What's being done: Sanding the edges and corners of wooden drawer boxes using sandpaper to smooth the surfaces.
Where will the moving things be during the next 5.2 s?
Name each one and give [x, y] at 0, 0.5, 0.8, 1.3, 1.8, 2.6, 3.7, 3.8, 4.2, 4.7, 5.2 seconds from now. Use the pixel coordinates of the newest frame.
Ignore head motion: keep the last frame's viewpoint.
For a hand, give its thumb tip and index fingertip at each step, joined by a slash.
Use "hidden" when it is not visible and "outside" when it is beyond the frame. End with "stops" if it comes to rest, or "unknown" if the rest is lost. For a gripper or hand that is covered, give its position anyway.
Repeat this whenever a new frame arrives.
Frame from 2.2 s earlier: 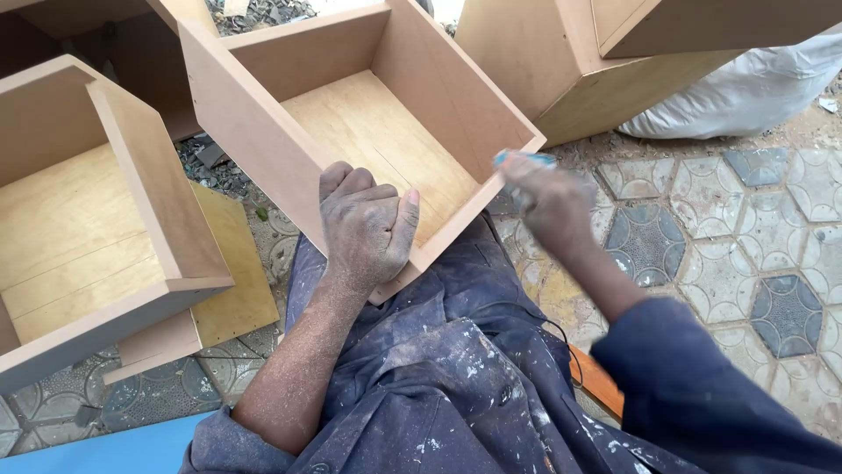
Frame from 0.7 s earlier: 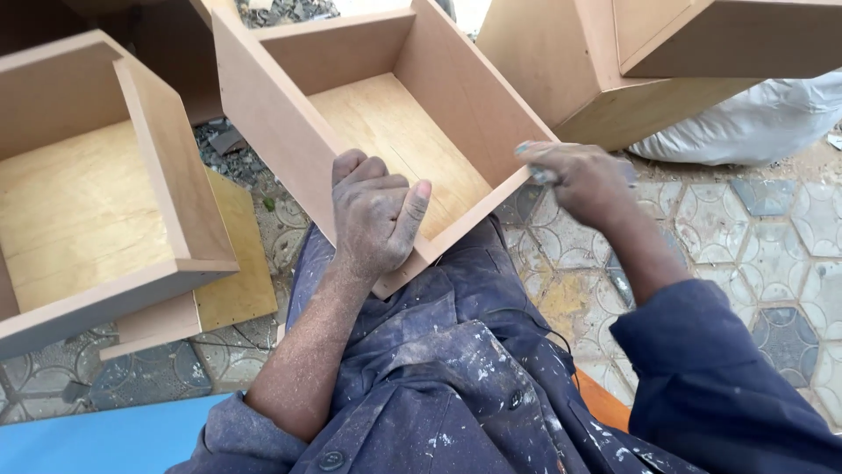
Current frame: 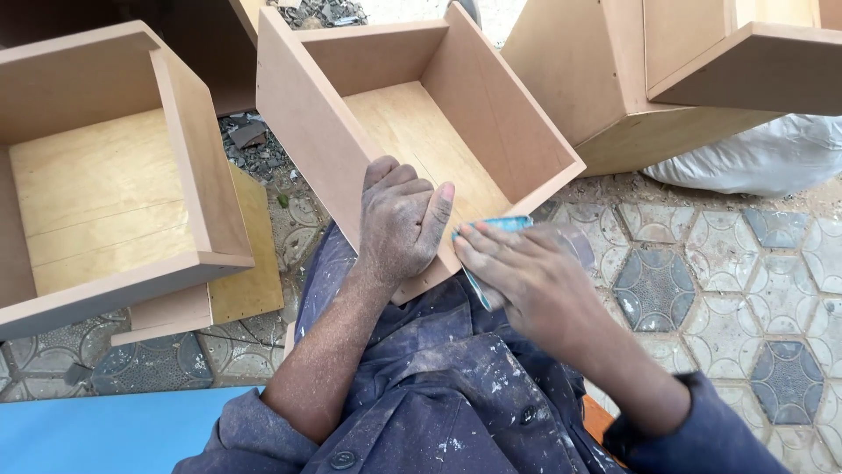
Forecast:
wooden drawer box: [414, 145] [422, 147] [429, 147] [428, 150] [431, 150] [430, 144] [431, 153] [430, 154] [432, 152] [433, 152] [439, 144]
folded blue-backed sandpaper: [503, 253] [515, 260] [511, 264] [508, 262] [512, 247] [515, 269] [486, 286] [489, 286] [506, 263] [515, 252] [527, 258]
left hand: [448, 185]/[429, 224] [455, 183]/[433, 225] [456, 182]/[435, 227] [456, 178]/[437, 219] [464, 182]/[441, 215] [475, 190]/[437, 226] [474, 183]/[438, 220] [473, 184]/[437, 221] [472, 181]/[435, 220] [476, 185]/[438, 228] [478, 186]/[441, 228]
right hand: [487, 272]/[449, 246] [494, 276]/[457, 246] [489, 286]/[462, 252] [489, 276]/[458, 252] [507, 255]/[460, 242] [493, 293]/[466, 260] [478, 287]/[474, 251] [479, 282]/[474, 254] [483, 272]/[466, 241] [490, 258]/[457, 242] [486, 273]/[464, 243]

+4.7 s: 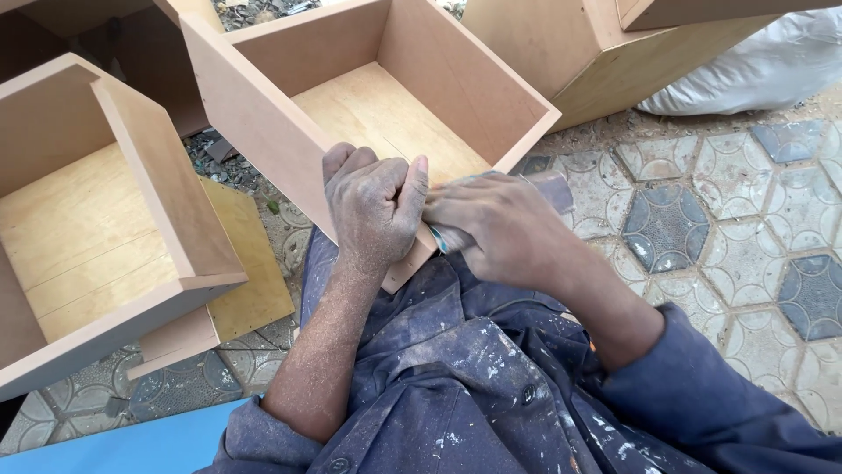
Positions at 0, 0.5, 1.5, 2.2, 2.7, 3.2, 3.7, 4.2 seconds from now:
wooden drawer box: [375, 129] [380, 119] [389, 114] [388, 106] [388, 104] [382, 114] stops
folded blue-backed sandpaper: [487, 215] [500, 219] [493, 205] [536, 177] [501, 168] [598, 128] [562, 158] [550, 220]
right hand: [463, 227]/[427, 216] [460, 242]/[432, 216] [458, 227]/[422, 203] [493, 196]/[469, 194] [492, 187]/[465, 154] [582, 140]/[615, 93] [562, 163]/[591, 144] [530, 228]/[556, 187]

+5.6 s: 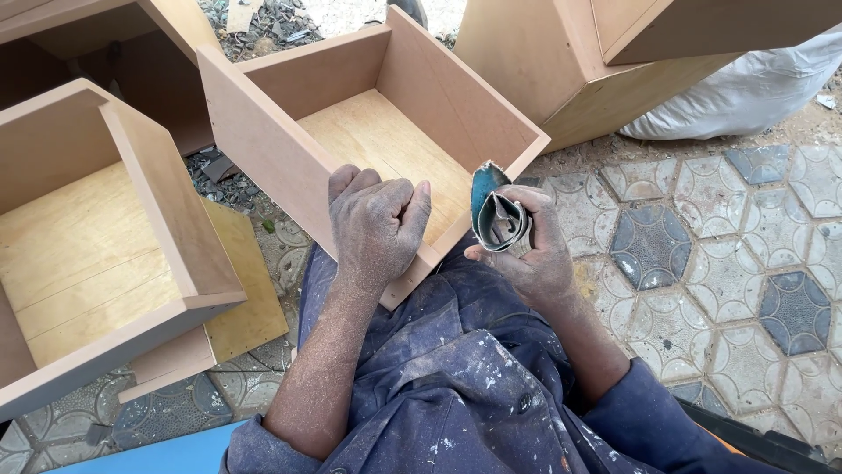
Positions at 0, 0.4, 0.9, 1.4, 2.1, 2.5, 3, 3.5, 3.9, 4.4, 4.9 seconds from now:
wooden drawer box: [375, 151] [376, 153] [373, 151] [375, 152] [369, 151] [371, 155] [367, 158] [363, 165] [358, 172] [355, 169] [354, 166]
folded blue-backed sandpaper: [497, 211] [491, 220] [476, 210] [474, 219] [492, 185] [470, 207] [458, 237] [527, 227] [480, 207] [478, 216] [456, 227]
left hand: [426, 181]/[404, 225] [463, 219]/[411, 230] [452, 221]/[420, 229] [438, 212]/[421, 226] [419, 185]/[409, 224] [414, 184]/[408, 213] [414, 187]/[405, 178] [406, 181]/[409, 182] [400, 182]/[403, 184] [403, 184]/[407, 182] [388, 191]/[384, 173]
right hand: [462, 257]/[504, 200] [453, 254]/[500, 204] [450, 252]/[479, 206] [483, 241]/[480, 241] [493, 207]/[479, 176] [486, 225]/[449, 199] [489, 231]/[436, 245] [545, 236]/[522, 219] [456, 245]/[463, 203] [436, 228]/[470, 227] [406, 217]/[445, 223]

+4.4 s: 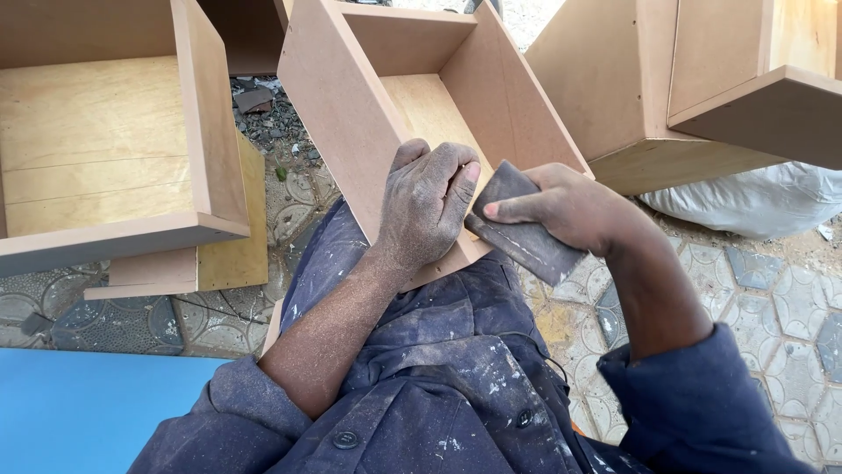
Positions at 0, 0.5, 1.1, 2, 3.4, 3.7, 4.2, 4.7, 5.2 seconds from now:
folded blue-backed sandpaper: [526, 224] [501, 228] [556, 228] [533, 236] [548, 289] [543, 237] [504, 214] [534, 223] [557, 207]
left hand: [477, 165]/[476, 166] [459, 167]/[458, 151] [462, 213]/[445, 228] [466, 193]/[469, 198] [462, 158]/[466, 125] [457, 156]/[466, 116] [472, 171]/[458, 113] [479, 170]/[488, 164] [473, 176]/[483, 173]
right hand: [482, 222]/[513, 233] [460, 201]/[488, 223] [536, 208]/[553, 223] [522, 213]/[530, 225] [514, 288]/[534, 278] [509, 227]/[543, 238] [472, 206]/[486, 211] [519, 245]/[536, 220] [542, 185]/[553, 195]

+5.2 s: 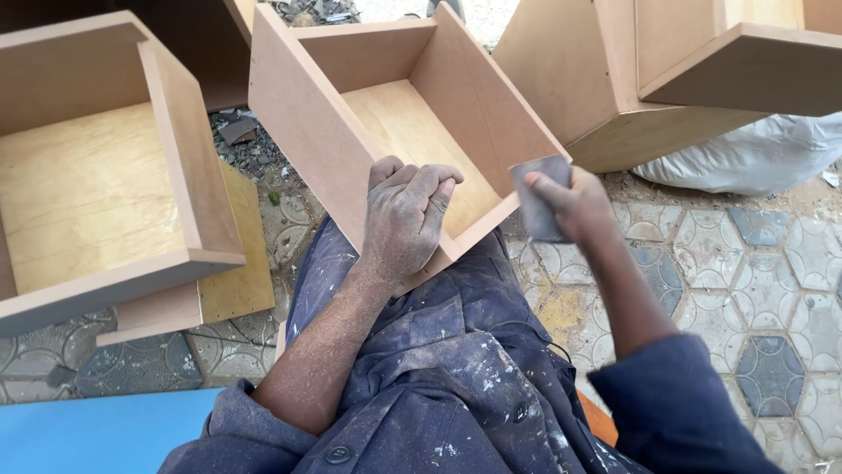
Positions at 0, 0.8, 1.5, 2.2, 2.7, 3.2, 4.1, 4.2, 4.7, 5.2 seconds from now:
wooden drawer box: [407, 142] [424, 141] [417, 146] [425, 139] [427, 138] [431, 131] [467, 146] [470, 148] [465, 185] [475, 210]
folded blue-backed sandpaper: [545, 200] [564, 198] [548, 178] [506, 226] [490, 235] [545, 192] [528, 253] [495, 272] [573, 223] [592, 252]
left hand: [450, 183]/[461, 179] [464, 184]/[466, 188] [462, 186]/[464, 189] [459, 177]/[465, 182] [437, 165]/[452, 156] [444, 176]/[455, 175] [487, 195]/[478, 201] [486, 194]/[476, 203] [498, 283]/[471, 268] [433, 283]/[404, 275]
right hand: [527, 180]/[540, 188] [548, 180]/[569, 180] [542, 203]/[535, 173] [492, 253]/[484, 231] [492, 261]/[460, 232] [536, 206]/[528, 195] [500, 271]/[505, 235] [478, 295]/[474, 260] [558, 250]/[558, 215] [561, 274]/[569, 238]

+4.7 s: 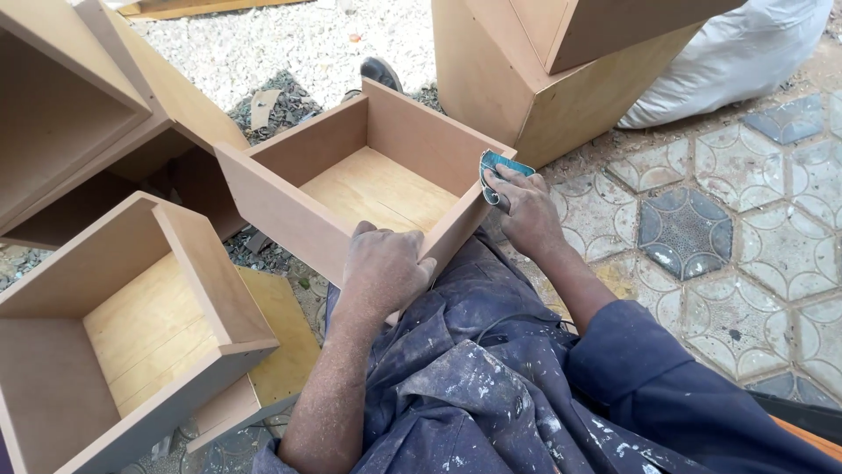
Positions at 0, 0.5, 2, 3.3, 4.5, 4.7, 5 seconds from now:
wooden drawer box: [366, 198] [373, 214] [350, 188] stops
folded blue-backed sandpaper: [501, 176] [494, 197] [486, 165] [524, 135] [501, 155] [490, 168] [496, 130]
left hand: [434, 262]/[412, 260] [368, 288]/[349, 292] [436, 220]/[417, 216] stops
right hand: [502, 206]/[484, 177] [480, 229]/[467, 196] [489, 172]/[494, 179] [537, 147]/[517, 138] [499, 169]/[499, 165] [484, 189]/[486, 180] [506, 146]/[495, 136]

